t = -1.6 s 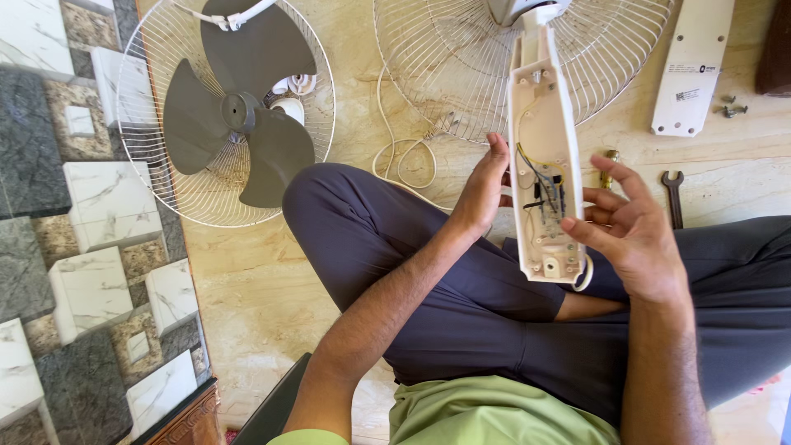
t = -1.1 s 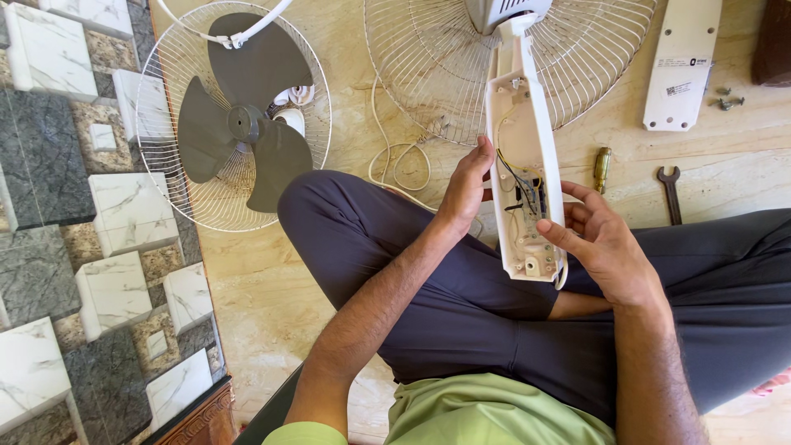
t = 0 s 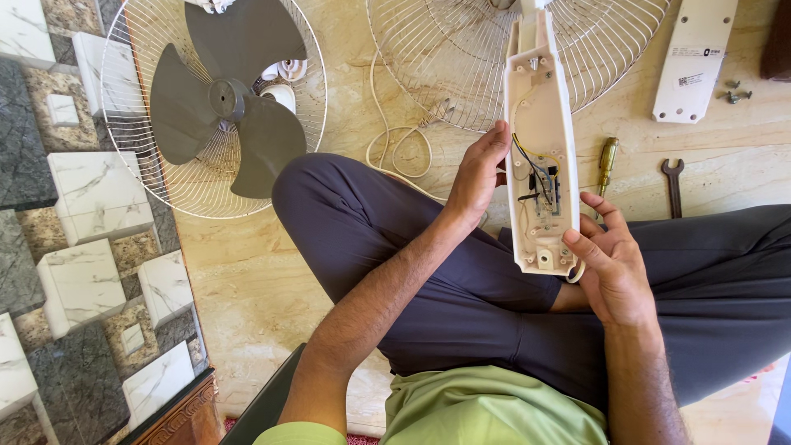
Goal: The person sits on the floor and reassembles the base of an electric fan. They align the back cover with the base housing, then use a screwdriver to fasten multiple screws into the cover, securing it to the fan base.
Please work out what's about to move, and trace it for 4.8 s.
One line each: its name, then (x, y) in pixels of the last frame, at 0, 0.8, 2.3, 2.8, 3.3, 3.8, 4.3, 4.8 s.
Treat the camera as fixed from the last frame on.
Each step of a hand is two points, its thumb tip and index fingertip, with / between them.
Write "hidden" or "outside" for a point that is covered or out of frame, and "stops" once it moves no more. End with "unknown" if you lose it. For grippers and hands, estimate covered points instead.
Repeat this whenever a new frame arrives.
right hand: (571, 234)/(584, 195) (569, 236)/(580, 186) (569, 235)/(595, 184) (563, 236)/(584, 173) (561, 235)/(585, 169) (571, 231)/(587, 190) (577, 224)/(601, 165) (567, 196)/(602, 136)

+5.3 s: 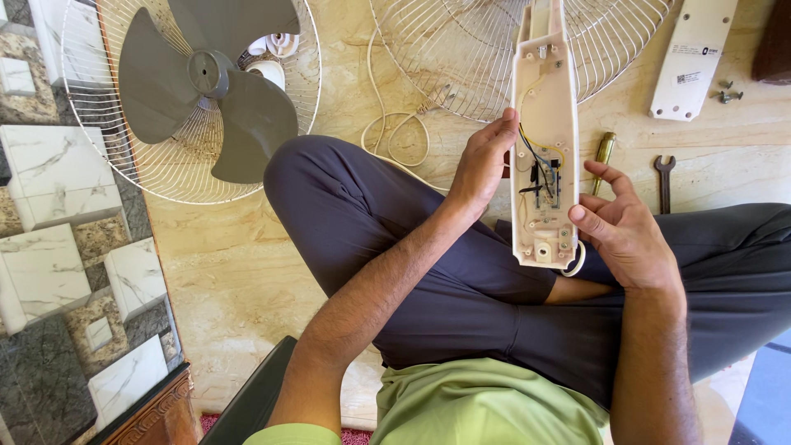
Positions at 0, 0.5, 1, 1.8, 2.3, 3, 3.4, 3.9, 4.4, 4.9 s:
white fan base housing with attached motor and rear grille: (545, 140) (545, 141) (546, 138) (543, 138) (542, 142) (544, 142) (539, 142) (544, 141) (541, 148) (531, 148)
white plastic back cover with label: (692, 48) (692, 48) (692, 48) (692, 48) (692, 48) (692, 48) (692, 48) (692, 48) (707, 22) (704, 40)
left hand: (510, 113)/(538, 123) (509, 114)/(539, 124) (508, 114)/(538, 128) (508, 111)/(536, 125) (521, 90)/(538, 100) (517, 104)/(526, 118) (493, 85)/(524, 77) (505, 87)/(536, 92) (500, 94)/(535, 99) (494, 101)/(524, 105)
right hand: (574, 209)/(587, 164) (578, 206)/(577, 168) (592, 185)/(551, 179) (596, 179)/(533, 169) (594, 185)/(534, 178) (596, 185)/(538, 176) (587, 184)/(533, 175) (600, 171)/(549, 172) (647, 106)/(735, 80) (647, 118)/(684, 125)

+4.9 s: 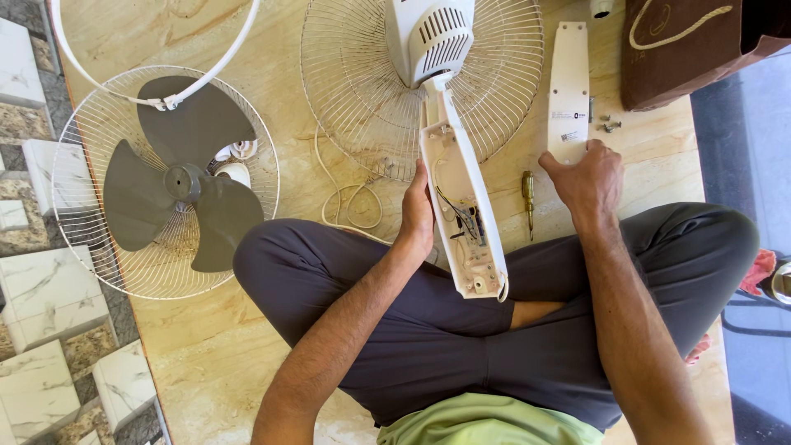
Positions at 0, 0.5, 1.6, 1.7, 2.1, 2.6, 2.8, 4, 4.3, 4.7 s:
white fan base housing with attached motor and rear grille: (459, 195) (459, 194) (415, 192) stops
white plastic back cover with label: (569, 93) (572, 102) (530, 169) (500, 192) (456, 234) (456, 237) (465, 238) (492, 244) (504, 229) (513, 222)
left hand: (418, 165)/(447, 162) (417, 165)/(444, 168) (391, 160)/(387, 129) (382, 165)/(393, 121) (375, 164)/(420, 143) (373, 167)/(412, 143) (369, 167)/(408, 143) (378, 181)/(413, 192) (393, 178)/(425, 176) (391, 179)/(423, 169)
right hand: (544, 156)/(575, 156) (545, 173)/(572, 175) (525, 263)/(564, 224) (508, 287)/(548, 245) (475, 314)/(508, 267) (479, 318)/(510, 256) (497, 316)/(526, 277) (594, 345)/(554, 290) (627, 310)/(577, 262) (659, 293)/(600, 257)

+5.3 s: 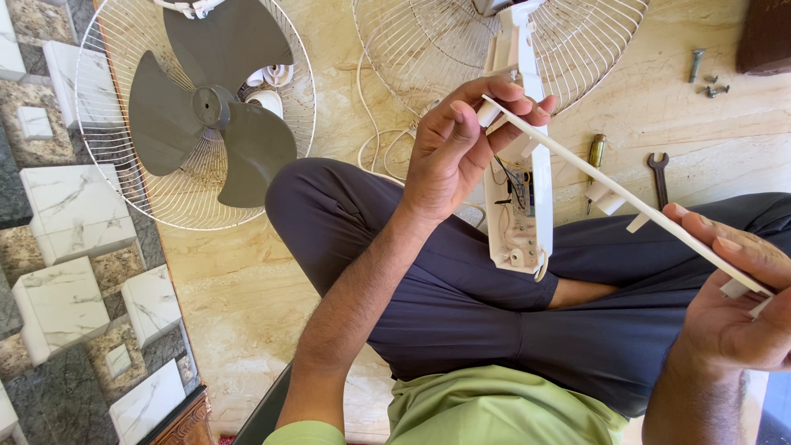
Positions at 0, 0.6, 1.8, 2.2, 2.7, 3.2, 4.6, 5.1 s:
white plastic back cover with label: (615, 190) (600, 207) (551, 182) (559, 187) (552, 195) (562, 212) (595, 194) (609, 177)
left hand: (462, 112)/(510, 107) (437, 139)/(467, 144) (511, 214)/(591, 157) (519, 212)/(593, 161) (509, 213)/(586, 164) (522, 233)/(603, 181) (545, 212)/(581, 185) (551, 195)/(577, 171)
right hand: outside/(716, 247) (704, 291)/(718, 232) (548, 371)/(636, 330) (508, 323)/(563, 241) (543, 316)/(608, 259) (628, 264)/(649, 236) (613, 265)/(637, 227) (624, 242)/(642, 212)

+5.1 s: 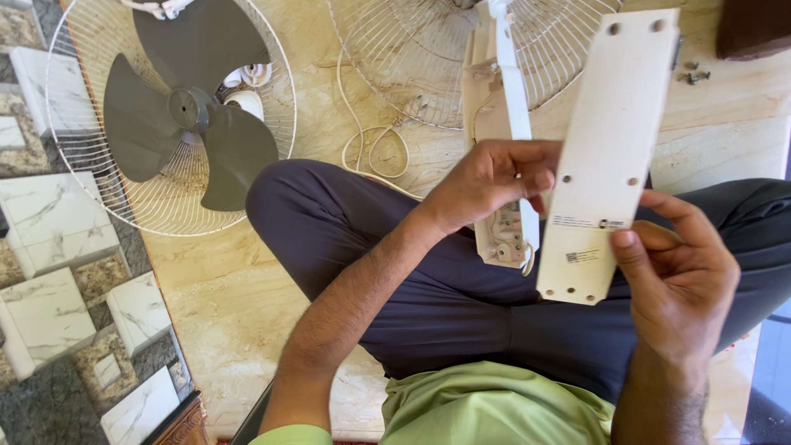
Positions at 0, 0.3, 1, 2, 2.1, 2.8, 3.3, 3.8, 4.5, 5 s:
white fan base housing with attached motor and rear grille: (499, 131) (499, 131) (456, 168) (479, 166) (482, 165) (477, 163) (497, 156) (511, 156) (510, 159) (486, 160)
white plastic back cover with label: (606, 161) (650, 160) (521, 183) (508, 177) (509, 177) (507, 176) (497, 178) (498, 173) (506, 173) (509, 173)
left hand: (547, 181)/(572, 156) (460, 116)/(465, 101) (455, 103)/(517, 109) (484, 107)/(523, 123) (486, 109)/(517, 123) (473, 110)/(509, 111) (447, 105)/(511, 105) (455, 106)/(509, 107) (472, 107)/(512, 114) (483, 107)/(519, 122)
right hand: (621, 227)/(639, 196) (654, 226)/(677, 198) (543, 232)/(552, 199) (518, 218)/(532, 190) (517, 219)/(532, 191) (520, 217)/(531, 195) (512, 219)/(523, 203) (512, 215)/(526, 206) (523, 214)/(541, 209) (522, 216)/(539, 197)

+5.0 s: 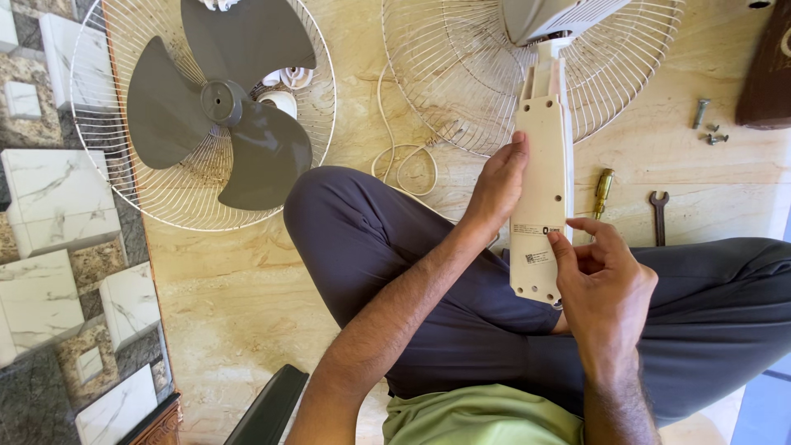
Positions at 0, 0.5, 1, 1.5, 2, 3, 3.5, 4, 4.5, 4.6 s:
white fan base housing with attached motor and rear grille: (546, 180) (546, 182) (544, 180) (545, 180) (543, 180) (557, 173) (567, 175) (556, 178) (551, 183) (552, 184)
white plastic back cover with label: (539, 198) (538, 197) (537, 193) (538, 190) (538, 188) (554, 179) (567, 181) (557, 182) (554, 189) (554, 190)
left hand: (520, 135)/(545, 153) (518, 137)/(542, 149) (516, 135)/(538, 132) (526, 138)/(550, 149) (574, 177)/(527, 127) (510, 123)/(561, 143) (522, 118)/(588, 114) (505, 128)/(560, 106) (502, 134)/(555, 97) (502, 133)/(554, 101)
right hand: (553, 239)/(571, 223) (549, 240)/(571, 220) (550, 239)/(568, 237) (550, 235)/(581, 203) (546, 283)/(568, 206) (581, 265)/(591, 199) (589, 265)/(609, 218) (526, 300)/(570, 256) (523, 295)/(578, 247) (529, 276)/(579, 222)

